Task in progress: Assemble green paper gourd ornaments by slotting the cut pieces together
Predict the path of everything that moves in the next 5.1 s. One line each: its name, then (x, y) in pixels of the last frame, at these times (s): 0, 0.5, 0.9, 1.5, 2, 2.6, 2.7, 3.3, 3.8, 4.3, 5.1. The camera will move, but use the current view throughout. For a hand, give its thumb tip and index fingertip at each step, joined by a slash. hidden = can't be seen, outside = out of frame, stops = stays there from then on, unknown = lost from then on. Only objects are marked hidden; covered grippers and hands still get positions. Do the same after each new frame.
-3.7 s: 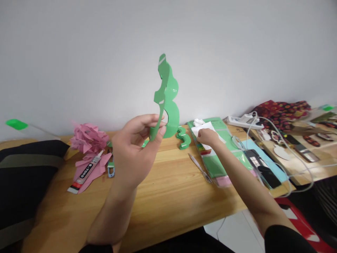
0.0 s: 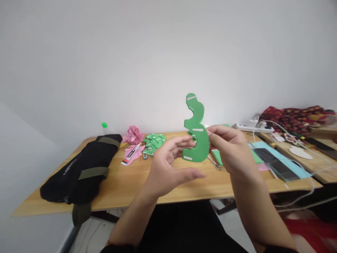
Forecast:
layered green gourd-shaped paper piece: (196, 127) (193, 132) (192, 130) (185, 135) (182, 144) (182, 148) (182, 147) (184, 136) (181, 124) stops
left hand: (200, 164)/(191, 140) (193, 148)/(197, 153) (194, 147)/(197, 148) (191, 136)/(183, 131) (188, 123)/(187, 128) (176, 117)/(181, 124) (176, 117)/(181, 124) (181, 118)/(184, 116) (177, 118)/(179, 113) (177, 118)/(180, 116) (180, 119)/(182, 116)
right hand: (202, 131)/(201, 137) (199, 134)/(198, 141) (194, 142)/(193, 149) (188, 149)/(185, 155) (186, 159)/(183, 167) (185, 160)/(185, 169) (185, 160)/(186, 170) (184, 126)/(182, 126) (183, 121)/(180, 117) (184, 123)/(181, 119) (186, 126)/(182, 121)

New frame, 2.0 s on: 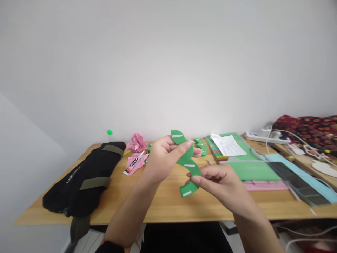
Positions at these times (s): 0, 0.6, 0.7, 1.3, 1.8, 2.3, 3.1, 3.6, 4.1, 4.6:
layered green gourd-shaped paper piece: (187, 162) (186, 165) (186, 164) (189, 150) (185, 137) (185, 138) (187, 139) (186, 138) hidden hidden
left hand: (194, 139)/(192, 143) (180, 132)/(186, 138) (180, 132)/(186, 138) (186, 131)/(189, 128) (181, 129)/(184, 124) (182, 130)/(185, 128) (185, 131)/(186, 127) (183, 131)/(186, 128) (203, 130)/(205, 132) (233, 133)/(231, 132)
right hand: (191, 178)/(188, 186) (190, 180)/(190, 189) (190, 179)/(191, 190) (189, 139)/(187, 139) (188, 133)/(185, 129) (189, 135)/(186, 131) stops

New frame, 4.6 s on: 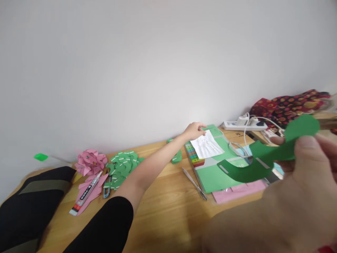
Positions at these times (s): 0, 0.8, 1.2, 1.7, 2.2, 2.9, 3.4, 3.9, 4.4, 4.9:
layered green gourd-shaped paper piece: hidden (152, 166) (124, 156) (123, 156) (121, 158) (118, 163) (118, 171) (117, 168) (170, 131) (272, 115)
left hand: (208, 130)/(207, 129) (149, 163)/(149, 168) (115, 155)/(118, 160) (116, 167)/(119, 161) (112, 169)/(117, 165) (110, 174)/(115, 169) (109, 175)/(121, 171) (105, 174)/(117, 172) (138, 148)/(145, 149) (212, 128)/(211, 125)

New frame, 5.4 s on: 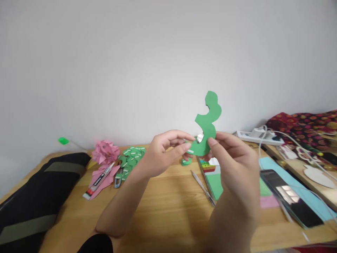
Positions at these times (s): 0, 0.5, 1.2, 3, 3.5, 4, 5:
layered green gourd-shaped paper piece: (206, 124) (179, 134) (195, 137) outside (254, 179) stops
left hand: (191, 142)/(194, 142) (141, 153)/(141, 156) (141, 157)/(150, 156) (209, 142)/(208, 138) (205, 151)/(207, 145) unknown
right hand: (207, 139)/(207, 136) (151, 161)/(151, 168) (155, 166)/(154, 170) (282, 149)/(280, 162) (226, 178)/(224, 186) stops

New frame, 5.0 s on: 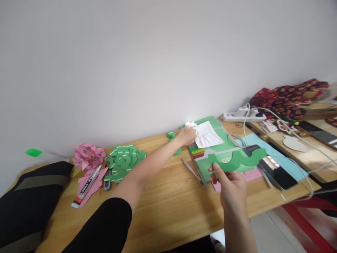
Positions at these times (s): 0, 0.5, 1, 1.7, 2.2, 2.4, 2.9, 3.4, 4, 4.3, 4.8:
layered green gourd-shaped paper piece: (238, 159) (186, 173) (160, 190) (159, 185) stops
green gourd-shaped paper cutout with tape strips: hidden hidden hidden hidden hidden hidden (137, 204) (174, 209) (163, 192) stops
right hand: (212, 163)/(212, 170) (174, 195)/(181, 203) (158, 197)/(168, 208) (136, 228)/(140, 237) outside outside (137, 233)/(139, 226) (169, 225)/(178, 223) (156, 204)/(164, 202) (156, 201)/(164, 200) (161, 200)/(166, 199)

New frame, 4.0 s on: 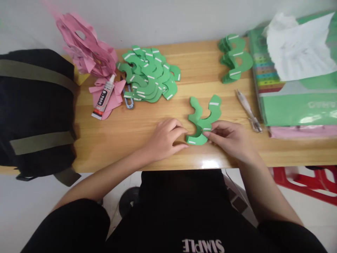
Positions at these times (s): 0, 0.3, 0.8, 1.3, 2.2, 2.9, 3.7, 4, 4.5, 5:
green gourd-shaped paper cutout with tape strips: (205, 125) (206, 124) (206, 124) (205, 124) (203, 124) (202, 124) (200, 124) (199, 124) (198, 120) (197, 119)
left hand: (187, 145)/(186, 134) (188, 142)/(188, 134) (189, 141)/(187, 136) (189, 140)/(187, 135) (187, 145)/(185, 144) (187, 143)/(182, 144) (183, 139)/(185, 141) (183, 140)/(186, 141) (185, 144)/(186, 142) (184, 133)/(186, 134)
right hand: (200, 135)/(207, 135) (200, 132)/(206, 133) (201, 132)/(207, 133) (200, 132)/(206, 132) (199, 132)/(204, 132) (199, 132)/(204, 133) (196, 131)/(202, 133) (196, 132)/(201, 132) (201, 128)/(203, 128) (201, 127)/(202, 128)

